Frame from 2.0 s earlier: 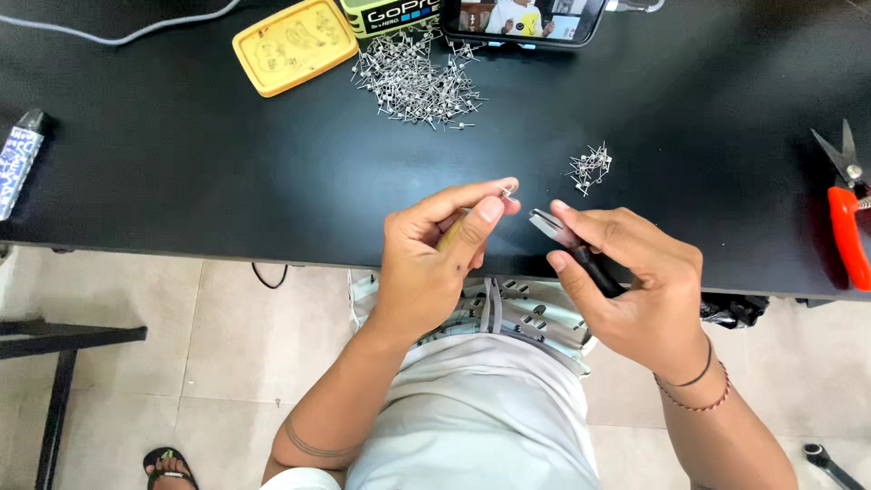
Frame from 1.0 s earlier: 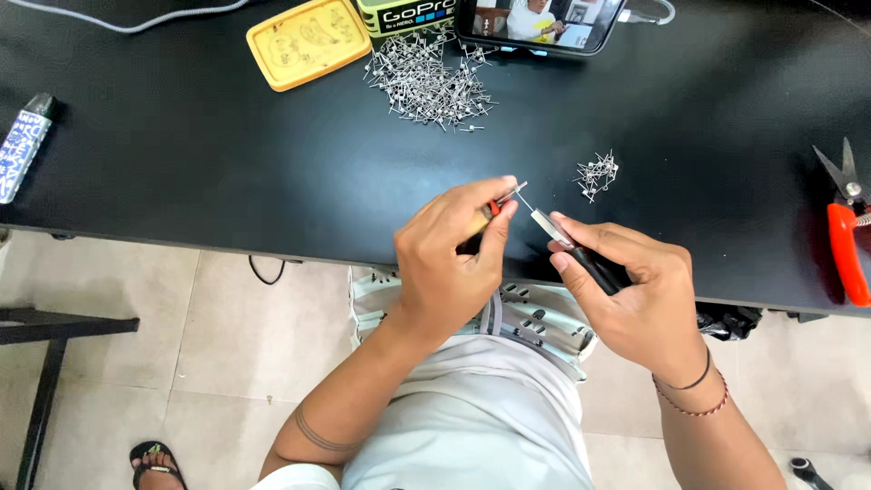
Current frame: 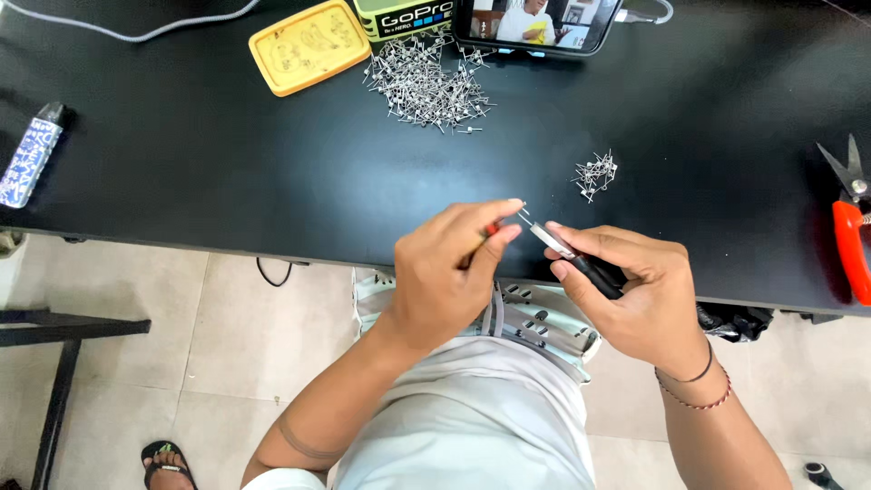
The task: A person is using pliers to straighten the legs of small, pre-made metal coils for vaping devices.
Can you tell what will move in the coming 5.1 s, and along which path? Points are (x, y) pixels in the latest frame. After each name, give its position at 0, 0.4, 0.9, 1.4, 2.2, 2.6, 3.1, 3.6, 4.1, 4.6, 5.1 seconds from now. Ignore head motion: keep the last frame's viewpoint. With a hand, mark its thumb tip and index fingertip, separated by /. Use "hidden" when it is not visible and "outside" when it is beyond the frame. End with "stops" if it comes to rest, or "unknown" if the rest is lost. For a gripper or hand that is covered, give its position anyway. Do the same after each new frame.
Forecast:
black-handled flat pliers: (578, 261) (578, 262) (581, 270) (584, 269) (607, 200) (633, 228) (607, 246) (581, 261) (576, 258) stops
wooden-handled coiling rod: (486, 233) (480, 258) (491, 270) (481, 244) (457, 217) (513, 255) (493, 248) (473, 243) (473, 236) (463, 235) (475, 237)
small metal wire coil: (523, 210) (525, 218) (526, 227) (532, 222) hidden hidden hidden hidden hidden hidden hidden
small metal wire coil: hidden hidden hidden hidden hidden (573, 224) (549, 229) (527, 215) (522, 215) (510, 205) (518, 208)
left hand: (508, 226)/(515, 208) (515, 233)/(517, 220) (503, 239)/(522, 234) (518, 227)/(526, 220) (488, 205)/(469, 150) (550, 253)/(560, 220) (540, 237)/(541, 224) (514, 227)/(519, 217) (511, 221)/(508, 233) (497, 215)/(514, 199) (513, 231)/(520, 210)
right hand: (552, 264)/(548, 230) (553, 266)/(548, 232) (551, 270)/(550, 238) (560, 275)/(555, 236) (591, 193)/(609, 211) (583, 219)/(579, 230) (569, 243)/(577, 233) (556, 260)/(556, 224) (552, 264)/(552, 224) (556, 259)/(560, 223) (550, 256)/(553, 223)

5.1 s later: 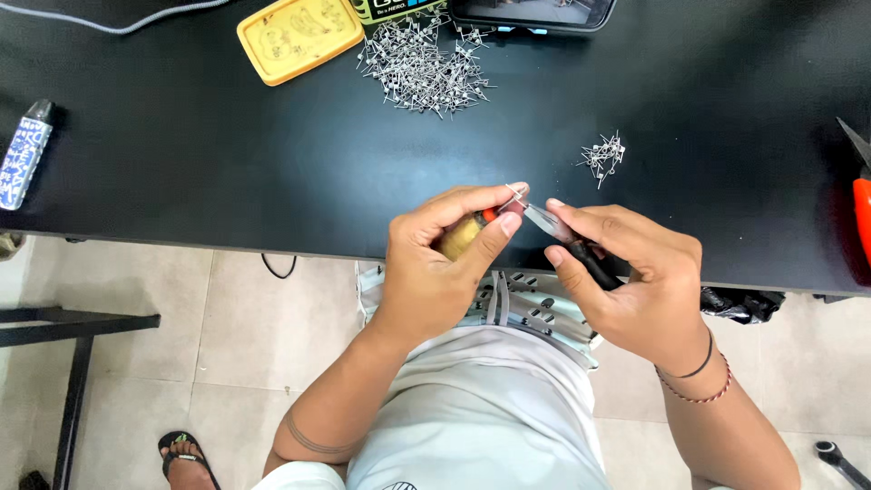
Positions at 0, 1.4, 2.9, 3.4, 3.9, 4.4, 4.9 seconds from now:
black-handled flat pliers: (576, 245) (592, 252) (602, 249) (594, 251) (594, 265) (662, 225) (624, 182)
wooden-handled coiling rod: (472, 227) (483, 231) (481, 233) (480, 242) (480, 255) (418, 182) (440, 205)
small metal wire coil: (517, 196) (532, 204) (527, 209) (532, 215) (536, 242) hidden hidden
left hand: (512, 220)/(519, 198) (522, 225)/(523, 201) (521, 220)/(523, 189) (524, 224)/(537, 211) (523, 239)/(522, 248) (445, 162)/(404, 83) (471, 190)/(460, 157)
right hand: (552, 244)/(554, 210) (570, 258)/(562, 225) (576, 250)/(576, 214) (572, 251)/(570, 219) (570, 274)/(571, 231) (650, 219)/(650, 224) (608, 177)/(627, 189)

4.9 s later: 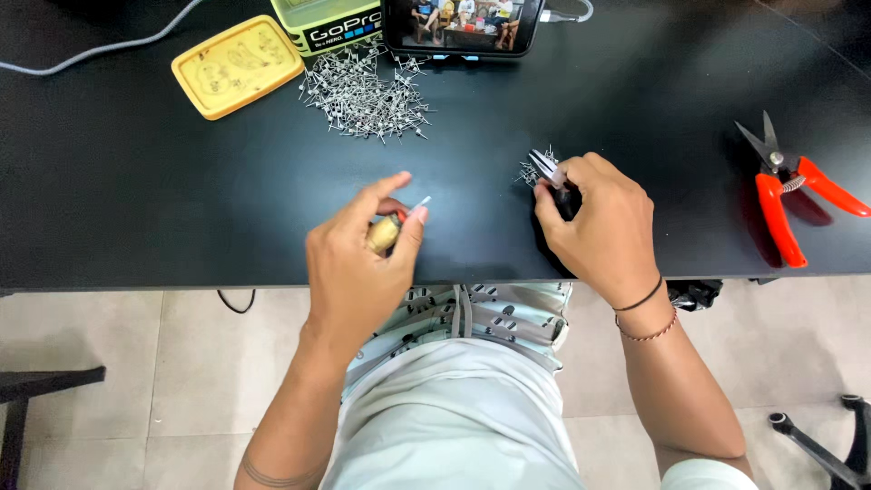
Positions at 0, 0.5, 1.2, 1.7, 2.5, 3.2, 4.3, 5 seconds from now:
black-handled flat pliers: (561, 192) (577, 235) (524, 252) (524, 259) (526, 254) (516, 251) (528, 250) (537, 253)
wooden-handled coiling rod: (391, 227) (459, 259) (409, 250) (414, 254) (403, 245) (423, 249) (430, 229) hidden
small metal wire coil: hidden (513, 222) (457, 213) (467, 221) (447, 202) (463, 209) (461, 200) (477, 210)
left hand: (419, 211)/(406, 179) (502, 254)/(504, 225) (446, 225)/(456, 213) (453, 228)/(470, 243) (435, 217)/(452, 197) (460, 235)/(462, 212) (448, 212)/(455, 196) (463, 225)/(469, 213)
right hand: (547, 188)/(564, 198) (516, 227)/(526, 219) (507, 257)/(500, 219) (500, 263)/(496, 226) (507, 259)/(504, 223) (509, 266)/(488, 236) (507, 258)/(507, 224) (517, 259)/(512, 227)

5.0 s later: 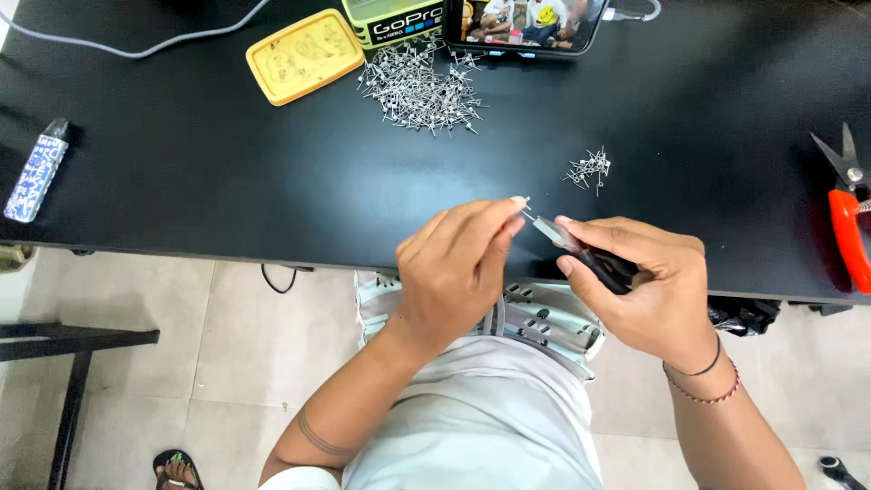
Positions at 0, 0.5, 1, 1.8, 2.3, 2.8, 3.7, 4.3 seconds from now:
black-handled flat pliers: (582, 253) (582, 253) (581, 260) (603, 255) (655, 204) (634, 186) (579, 245) (570, 249)
wooden-handled coiling rod: hidden hidden (489, 268) (488, 257) (422, 189) (479, 228) (459, 237) (459, 242)
small metal wire coil: (525, 206) (530, 211) (525, 225) (523, 213) hidden hidden hidden hidden
left hand: (511, 218)/(517, 207) (517, 224)/(524, 214) (502, 232)/(523, 225) (508, 216)/(519, 213) (445, 172)/(392, 97) (517, 221)/(510, 178) (499, 213)/(509, 206) (501, 218)/(516, 210)
right hand: (562, 258)/(559, 225) (561, 256)/(560, 226) (560, 262)/(556, 240) (579, 259)/(577, 222) (644, 204)/(642, 202) (612, 179)/(626, 196) (568, 258)/(561, 216) (546, 250)/(544, 214)

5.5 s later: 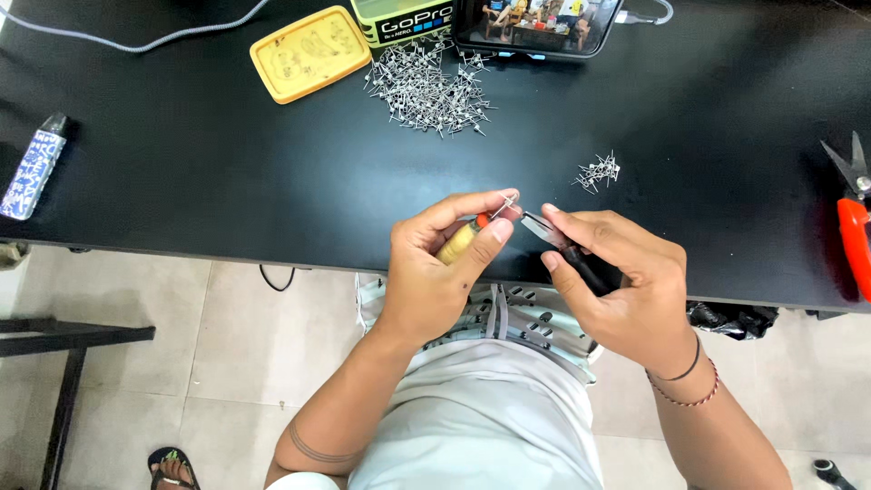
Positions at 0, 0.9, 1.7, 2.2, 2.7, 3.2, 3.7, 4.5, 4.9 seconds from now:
black-handled flat pliers: (572, 252) (573, 251) (583, 260) (582, 263) (581, 268) (584, 269) (655, 211) (604, 196) (660, 236)
wooden-handled coiling rod: (468, 235) (476, 228) (484, 241) (474, 247) (485, 280) (478, 253) (424, 190) (477, 238) (520, 270)
small metal wire coil: (509, 201) (512, 194) (522, 213) (526, 219) (527, 228) (530, 225) hidden hidden hidden
left hand: (506, 228)/(509, 201) (504, 205)/(510, 190) (519, 234)/(508, 200) (517, 239)/(521, 220) (508, 245)/(526, 232) (519, 233)/(527, 224) (443, 177)/(387, 97) (511, 235)/(506, 191) (568, 267)/(576, 237)
right hand: (549, 252)/(548, 213) (550, 257)/(547, 219) (558, 264)/(551, 227) (558, 265)/(552, 232) (555, 267)/(550, 236) (559, 274)/(552, 237) (641, 206)/(645, 209) (583, 193)/(593, 195) (588, 235)/(606, 231)

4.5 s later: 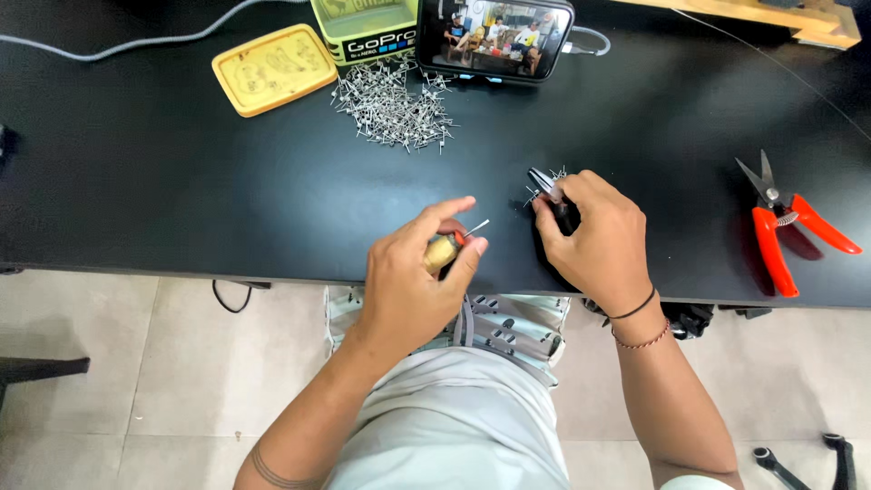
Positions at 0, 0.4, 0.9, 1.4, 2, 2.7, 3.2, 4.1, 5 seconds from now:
black-handled flat pliers: (561, 207) (611, 241) (589, 270) (554, 269) (553, 269) (554, 267) (561, 265) (544, 259) (549, 268)
wooden-handled coiling rod: (448, 246) (490, 274) (472, 272) (444, 258) (452, 258) (453, 251) (452, 254) (457, 242) (458, 274)
small metal wire coil: hidden (549, 239) (527, 250) (497, 225) (505, 231) (503, 229) (500, 227) (496, 215) (497, 230)
left hand: (479, 243)/(474, 202) (533, 270)/(539, 242) (527, 262)/(526, 240) (484, 234)/(494, 228) (495, 238)/(499, 231) (496, 232)/(498, 248) (490, 233)/(488, 212) (494, 229)/(498, 211) (475, 241)/(497, 232)
right hand: (542, 205)/(550, 207) (548, 242)/(565, 237) (526, 261)/(536, 250) (528, 268)/(528, 235) (534, 280)/(522, 242) (530, 269)/(533, 235) (539, 266)/(542, 233) (523, 262)/(526, 229) (525, 274)/(524, 241)

